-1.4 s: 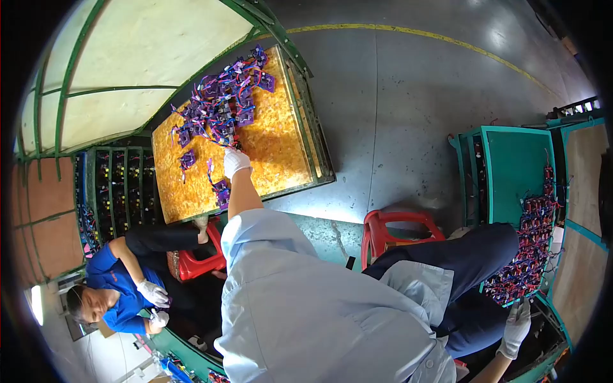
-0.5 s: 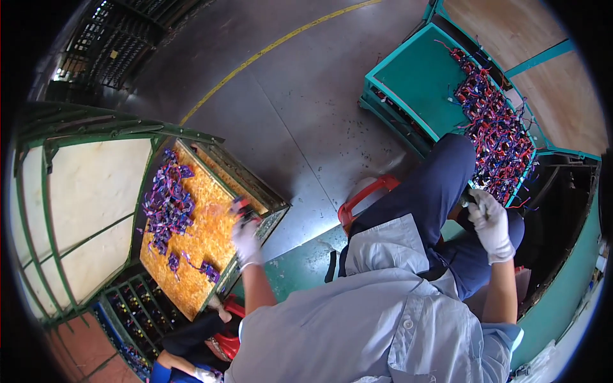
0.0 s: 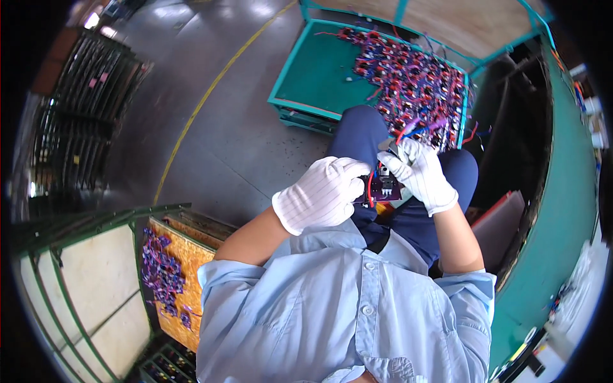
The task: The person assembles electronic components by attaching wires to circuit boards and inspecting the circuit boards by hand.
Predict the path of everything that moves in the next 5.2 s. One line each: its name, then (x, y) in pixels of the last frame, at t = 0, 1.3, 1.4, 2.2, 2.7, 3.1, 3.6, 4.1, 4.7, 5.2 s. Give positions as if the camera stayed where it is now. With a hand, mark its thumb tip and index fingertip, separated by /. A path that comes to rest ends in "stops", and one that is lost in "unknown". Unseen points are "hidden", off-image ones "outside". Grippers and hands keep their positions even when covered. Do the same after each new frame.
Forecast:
purple circuit board with wires: (381, 186) (387, 171) (387, 171) (401, 169) (385, 147) (411, 155) (395, 131) (374, 176) (374, 151) (392, 158)
small flat metal tool: (389, 146) (434, 146) (436, 149) (453, 149) (414, 184) hidden hidden hidden (418, 201) (430, 187)
left hand: (347, 202)/(350, 189) (390, 183)/(386, 149) (374, 153)/(402, 157) (383, 144)/(417, 159) (385, 169)/(362, 126) (395, 124)/(389, 144) (381, 119)/(371, 102) (372, 153)/(384, 164) (345, 124)/(378, 126) (365, 121)/(406, 133)
right hand: (382, 159)/(397, 162) (415, 156)/(417, 160) (415, 154)/(418, 163) (432, 148)/(433, 156) (420, 134)/(419, 149) (420, 151)/(425, 152) (404, 134)/(411, 140) (376, 180)/(382, 179) (428, 157)/(421, 144) (461, 153)/(451, 156)

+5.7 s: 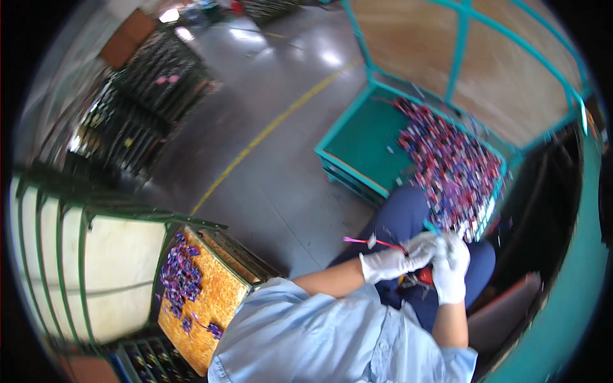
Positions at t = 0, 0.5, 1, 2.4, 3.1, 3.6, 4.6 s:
purple circuit board with wires: (418, 275) (414, 254) (424, 259) (425, 253) (429, 258) (436, 255) (437, 256)
small flat metal tool: (445, 261) (449, 256) (452, 252) (464, 253) (445, 271) (460, 267) (480, 248)
left hand: (428, 253)/(437, 248) (410, 226)/(419, 244) (384, 197)/(415, 224) (421, 244)/(426, 238) (420, 234)/(428, 220) (422, 223)/(424, 229) (427, 241)/(430, 229)
right hand: (438, 239)/(438, 238) (418, 263)/(445, 227) (435, 258)/(447, 231) (447, 253)/(462, 220) (419, 261)/(444, 242) (428, 264)/(451, 236) (463, 245)/(455, 233)

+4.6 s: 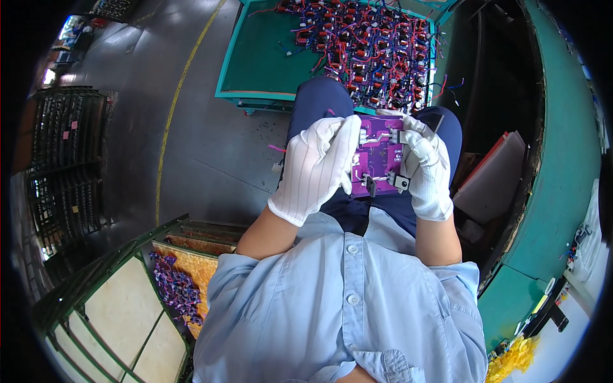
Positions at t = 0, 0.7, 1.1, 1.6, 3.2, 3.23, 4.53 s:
purple circuit board with wires: (377, 156) (366, 127) (371, 128) (365, 131) (286, 128) (283, 120) (296, 29)
small flat metal tool: (436, 127) (422, 153) (432, 150) (431, 156) (336, 150) (335, 143) hidden
left hand: (354, 142)/(353, 125) (314, 122)/(315, 94) (310, 155)/(317, 91) (333, 144)/(322, 104) (244, 124)/(297, 91) (241, 120)/(289, 90) (300, 31)/(288, 23)
right hand: (408, 131)/(393, 117) (373, 174)/(388, 118) (387, 173)/(397, 116) (388, 165)/(387, 122) (324, 147)/(315, 124) (323, 141)/(317, 116) (417, 65)/(413, 75)

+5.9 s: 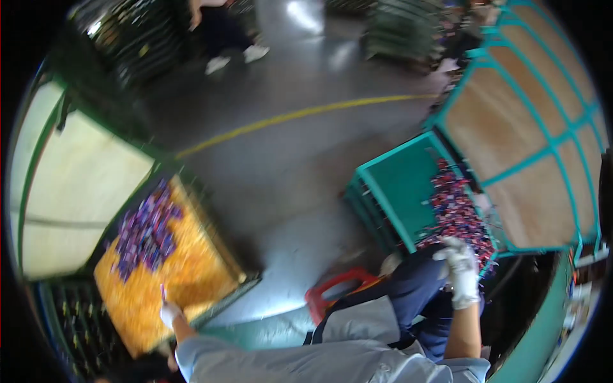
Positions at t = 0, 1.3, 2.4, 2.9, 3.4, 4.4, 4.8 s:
purple circuit board with wires: hidden (447, 294) (441, 305) (419, 283) (403, 309) (420, 303) (416, 311)
left hand: (166, 301)/(170, 306) (445, 281)/(450, 273) (433, 298)/(443, 290) (415, 260)/(404, 266) (403, 290)/(403, 280) (415, 251)/(430, 287) (421, 274)/(425, 278)
right hand: (451, 249)/(446, 240) (448, 281)/(425, 268) (448, 285)/(433, 289) (428, 291)/(437, 270) (411, 293)/(409, 295) (459, 274)/(449, 274) (434, 273)/(435, 270)

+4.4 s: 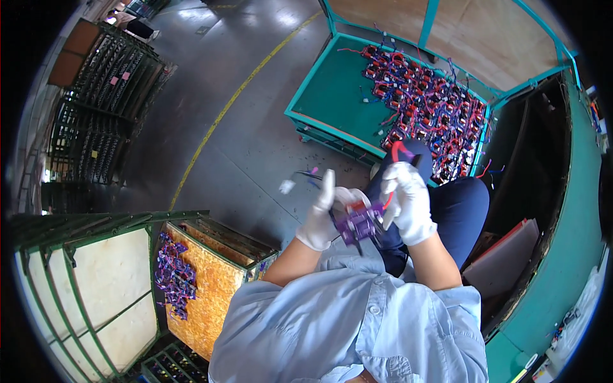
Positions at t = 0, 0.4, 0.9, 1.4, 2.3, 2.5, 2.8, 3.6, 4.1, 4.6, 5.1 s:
purple circuit board with wires: (357, 224) (377, 228) (366, 205) (392, 203) (421, 199) (407, 210) (386, 207) (378, 212) (372, 204) (376, 180) (380, 183)
small flat metal tool: hidden hidden hidden hidden hidden hidden hidden (433, 194) (410, 212) stops
left hand: (320, 174)/(355, 204) (356, 188)/(376, 187) (340, 167)/(358, 179) (353, 216)/(348, 227) (285, 197)/(294, 143) (362, 245)/(360, 174) (357, 202)/(370, 173) (357, 197)/(358, 200) (343, 173)/(350, 193) (385, 203)/(360, 152) (374, 200)/(360, 156)
right hand: (401, 168)/(389, 174) (375, 178)/(378, 175) (351, 232)/(378, 172) (414, 186)/(388, 173) (452, 183)/(413, 159) (431, 213)/(410, 162) (386, 241)/(400, 163) (396, 203)/(395, 183) (375, 220)/(386, 181) (369, 225)/(402, 164) (373, 223)/(399, 169)

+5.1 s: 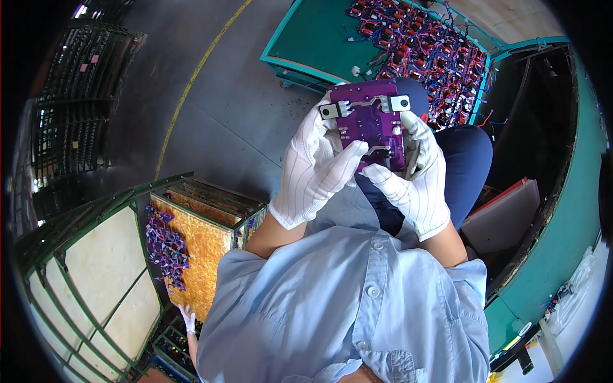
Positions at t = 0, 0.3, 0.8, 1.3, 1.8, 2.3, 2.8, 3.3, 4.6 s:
purple circuit board with wires: (369, 125) (375, 127) (371, 119) (377, 100) (378, 72) (329, 0) (332, 7) (332, 5) (340, 6)
small flat metal tool: (412, 161) (447, 144) (432, 128) (427, 114) (463, 107) (484, 103) (488, 105) (487, 105) (486, 101)
left hand: (362, 146)/(342, 93) (348, 138)/(342, 97) (289, 110)/(340, 100) (317, 121)/(350, 112) (330, 51)/(357, 52) outside (328, 8)/(325, 4) (331, 6)/(326, 1) (334, 18)/(320, 10)
right hand: (361, 175)/(392, 109) (414, 147)/(394, 115) (446, 128)/(390, 107) (398, 120)/(390, 96) (371, 92)/(395, 68) (473, 92)/(466, 97) (478, 97)/(467, 108) (477, 98)/(465, 107) (475, 96)/(462, 103)

